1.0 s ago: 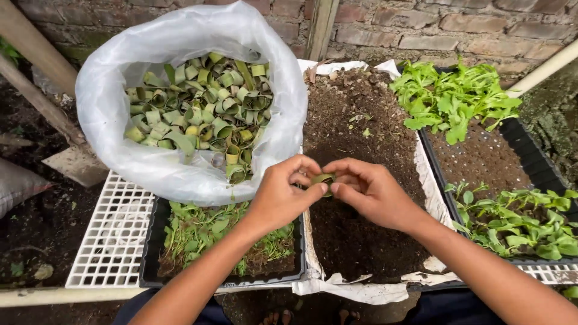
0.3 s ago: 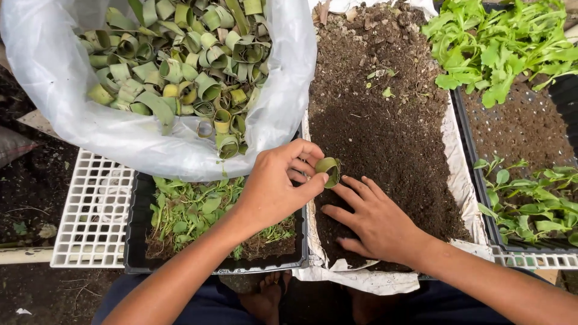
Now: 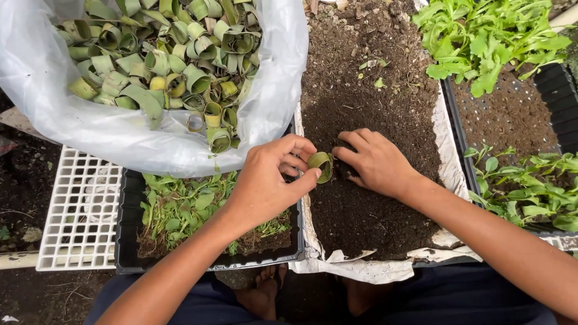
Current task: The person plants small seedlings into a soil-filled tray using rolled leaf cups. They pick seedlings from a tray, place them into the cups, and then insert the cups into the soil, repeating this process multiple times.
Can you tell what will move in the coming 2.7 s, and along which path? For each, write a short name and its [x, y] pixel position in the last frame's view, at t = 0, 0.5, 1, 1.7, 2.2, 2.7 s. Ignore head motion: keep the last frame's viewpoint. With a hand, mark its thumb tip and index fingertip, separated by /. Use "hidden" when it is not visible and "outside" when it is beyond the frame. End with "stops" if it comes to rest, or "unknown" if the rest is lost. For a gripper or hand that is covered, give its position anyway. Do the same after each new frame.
rolled green leaf cup: [321, 167] [319, 176] [318, 179] [315, 180] [313, 179] [310, 180]
left hand: [319, 173]/[315, 154] [315, 186]/[313, 165] [310, 187]/[311, 170] [308, 189]/[308, 170] stops
right hand: [347, 176]/[339, 154] [386, 243]/[378, 186] [365, 167]/[343, 136] [353, 178]/[326, 137] [323, 215]/[312, 167] [343, 193]/[324, 140]

